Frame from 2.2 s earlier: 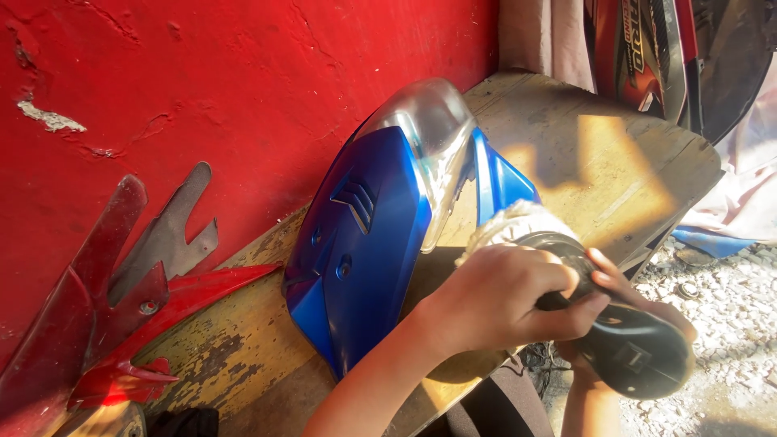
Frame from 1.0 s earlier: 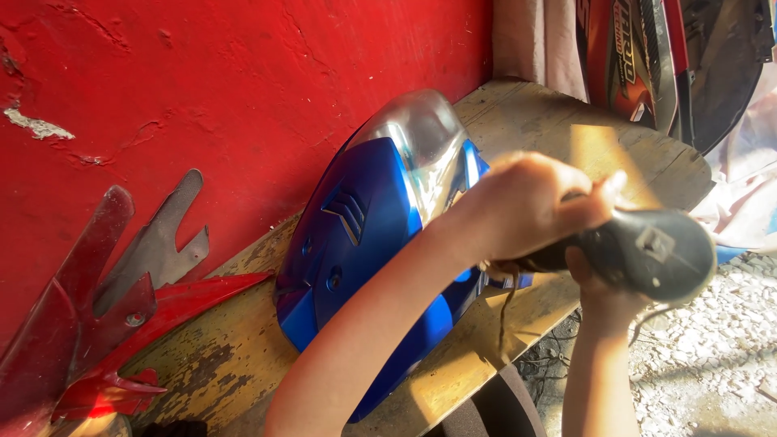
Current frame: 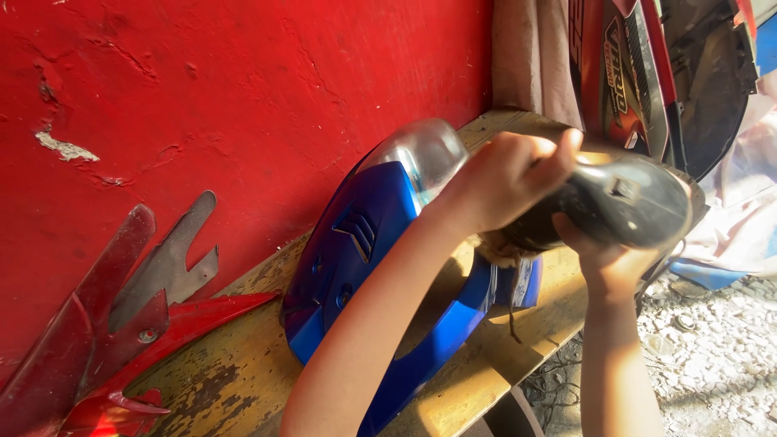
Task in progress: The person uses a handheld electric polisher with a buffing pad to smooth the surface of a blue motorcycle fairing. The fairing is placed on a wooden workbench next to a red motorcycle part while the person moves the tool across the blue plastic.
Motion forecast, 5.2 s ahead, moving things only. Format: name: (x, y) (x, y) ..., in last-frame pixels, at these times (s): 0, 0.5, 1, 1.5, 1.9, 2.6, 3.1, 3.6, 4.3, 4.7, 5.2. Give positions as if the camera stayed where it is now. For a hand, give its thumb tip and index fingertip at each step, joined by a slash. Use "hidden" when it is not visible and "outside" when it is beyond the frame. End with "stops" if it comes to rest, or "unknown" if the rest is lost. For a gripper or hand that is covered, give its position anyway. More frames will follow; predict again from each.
black electric polisher with buffing pad: (580, 204) (559, 188) (525, 163) (491, 156) (474, 154) (541, 190) (566, 239) (606, 267) (632, 279) (646, 284) (652, 279)
left hand: (577, 141)/(524, 190) (547, 117)/(508, 165) (474, 88)/(469, 149) (424, 90)/(437, 139) (402, 91)/(417, 149) (523, 116)/(480, 166) (571, 177)/(517, 218) (643, 254)/(620, 243) (658, 259)/(664, 254) (716, 266)/(650, 260) (715, 260)/(648, 261)
right hand: (560, 218)/(612, 182) (543, 201)/(596, 161) (499, 172)/(569, 122) (465, 172)/(524, 113) (448, 179)/(509, 107) (516, 209)/(556, 165) (534, 252)/(577, 212) (583, 281)/(633, 250) (605, 287)/(667, 268) (631, 292)/(690, 277) (639, 287)/(683, 267)

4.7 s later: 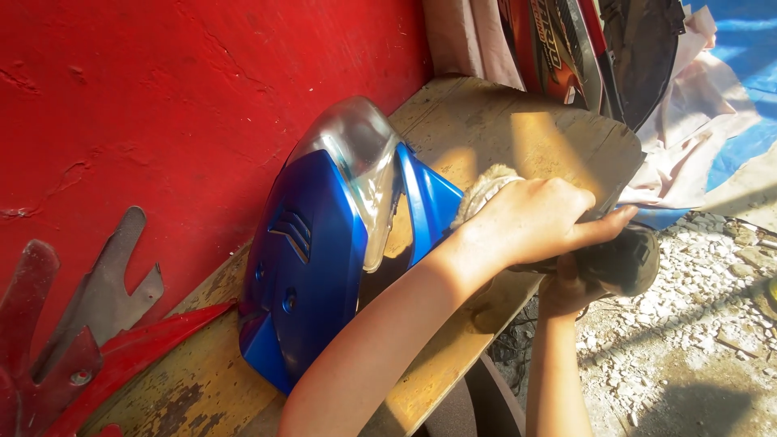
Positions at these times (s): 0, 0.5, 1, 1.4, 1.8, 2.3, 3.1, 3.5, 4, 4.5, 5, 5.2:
black electric polisher with buffing pad: (577, 246) (586, 238) (586, 242) (586, 247) (586, 262) (576, 275) (516, 224) (498, 202) (469, 203) (450, 164) (372, 141) (361, 151)
left hand: (629, 223)/(576, 222) (633, 214)/(578, 221) (627, 217)/(578, 225) (628, 224)/(579, 233) (622, 242)/(586, 242) (588, 258)/(540, 261) (464, 160)/(457, 186) (443, 139)/(429, 177) (399, 135)/(400, 175) (375, 91)/(390, 149) (268, 83)/(317, 124) (256, 100)/(322, 129)
right hand: (565, 256)/(623, 229) (576, 248)/(619, 219) (578, 251)/(617, 225) (578, 253)/(620, 230) (570, 270)/(618, 243) (539, 278)/(592, 242) (476, 241)/(571, 206) (463, 219)/(552, 169) (450, 219)/(486, 183) (435, 176)/(487, 125) (350, 161)/(403, 86) (341, 193)/(378, 93)

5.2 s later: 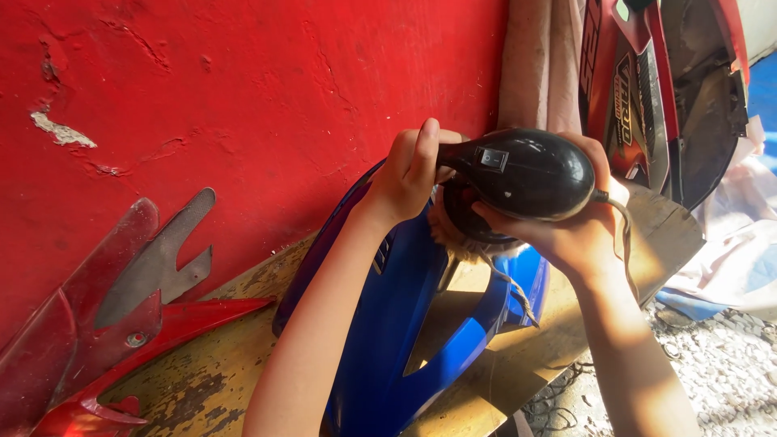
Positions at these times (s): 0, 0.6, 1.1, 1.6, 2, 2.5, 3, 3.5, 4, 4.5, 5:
black electric polisher with buffing pad: (510, 185) (512, 242) (501, 297) (463, 370) (449, 388) (421, 385) (404, 415) (400, 428) outside outside outside
left hand: (433, 121)/(464, 157) (441, 182)/(473, 206) (435, 245)/(445, 265) (399, 321)/(401, 328) (378, 362)/(388, 362) (366, 356)/(369, 360) (351, 405)/(353, 407) outside/(340, 435) outside outside outside
right hand: (484, 216)/(545, 140) (482, 261)/(551, 197) (472, 304)/(510, 263) (426, 377)/(480, 328) (436, 383)/(477, 336) (401, 395)/(439, 358) (426, 428)/(437, 403) (438, 420)/(446, 407) (417, 418)/(410, 393) outside outside

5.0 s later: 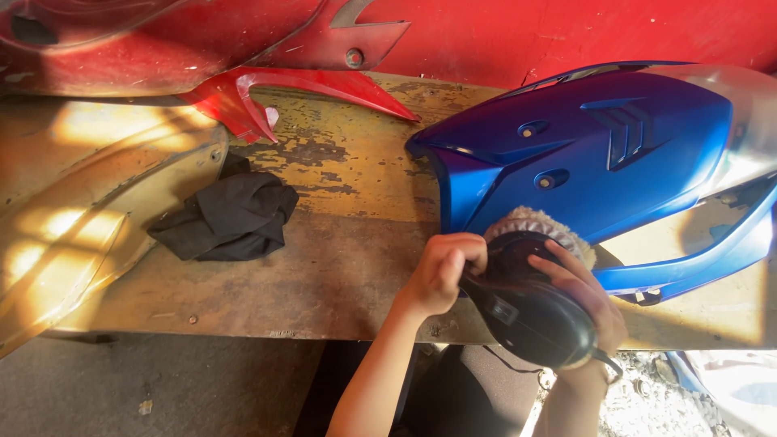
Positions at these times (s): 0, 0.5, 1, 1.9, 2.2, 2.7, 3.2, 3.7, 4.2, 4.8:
black electric polisher with buffing pad: (532, 294) (518, 295) (492, 278) (470, 258) (469, 245) (491, 212) (514, 199) (569, 206) (615, 203) (611, 188)
left hand: (457, 250)/(468, 271) (446, 251)/(457, 270) (414, 237)/(432, 261) (384, 225)/(408, 251) (383, 205)/(407, 236) (399, 174)/(430, 205) (426, 154)/(453, 188) (476, 152)/(492, 190) (531, 124)/(531, 178) (531, 112)/(532, 163)
right hand: (522, 305)/(557, 281) (505, 296)/(543, 277) (475, 281)/(507, 255) (455, 281)/(469, 230) (458, 266)/(470, 214) (481, 240)/(503, 177) (503, 233)/(537, 162) (546, 229)/(592, 170) (583, 219)/(657, 157) (575, 209)/(657, 137)

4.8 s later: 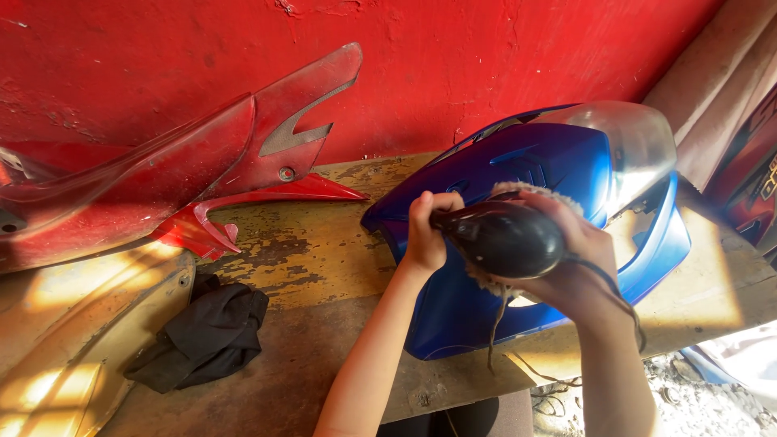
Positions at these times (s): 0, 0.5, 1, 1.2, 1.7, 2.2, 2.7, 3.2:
black electric polisher with buffing pad: (507, 240) (492, 219) (460, 194) (441, 185) (421, 202) (421, 206) (425, 231) (446, 281)
left hand: (424, 191)/(446, 227) (413, 168)/(434, 206) (385, 165)/(416, 164) (370, 163)/(402, 159) (353, 166)/(384, 192) (348, 166)/(378, 194) (351, 188)/(376, 214) (364, 237)/(386, 265)
right hand: (481, 270)/(519, 198) (470, 244)/(507, 175) (443, 217)/(469, 149) (426, 205)/(453, 140) (405, 222)/(429, 163) (404, 226)/(434, 168) (411, 255)/(439, 194) (435, 318)/(457, 249)

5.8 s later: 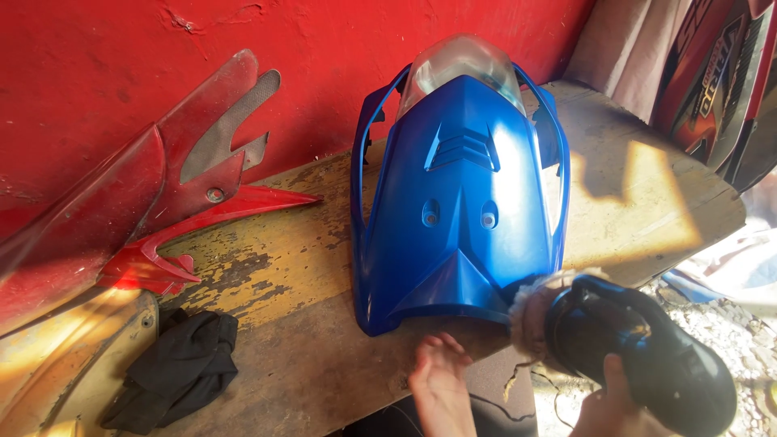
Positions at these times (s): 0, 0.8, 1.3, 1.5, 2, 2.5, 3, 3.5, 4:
black electric polisher with buffing pad: (619, 346) (607, 332) (617, 319) (590, 297) (542, 273) (511, 259) (486, 269) (471, 273) (432, 285)
left hand: (423, 352)/(437, 330) (636, 289)/(631, 310) (621, 262)/(585, 285) (579, 234)/(560, 262) (510, 210)/(498, 242) (456, 202)/(457, 230) (426, 223)/(434, 251) (391, 225)/(435, 250) (348, 240)/(387, 278)
right hand: (611, 354)/(650, 347) (572, 322)/(631, 309) (571, 311)/(620, 289) (545, 293)/(610, 277) (505, 276)/(586, 262) (488, 276)/(543, 247) (474, 296)/(513, 247) (450, 302)/(485, 232) (408, 319)/(433, 248)

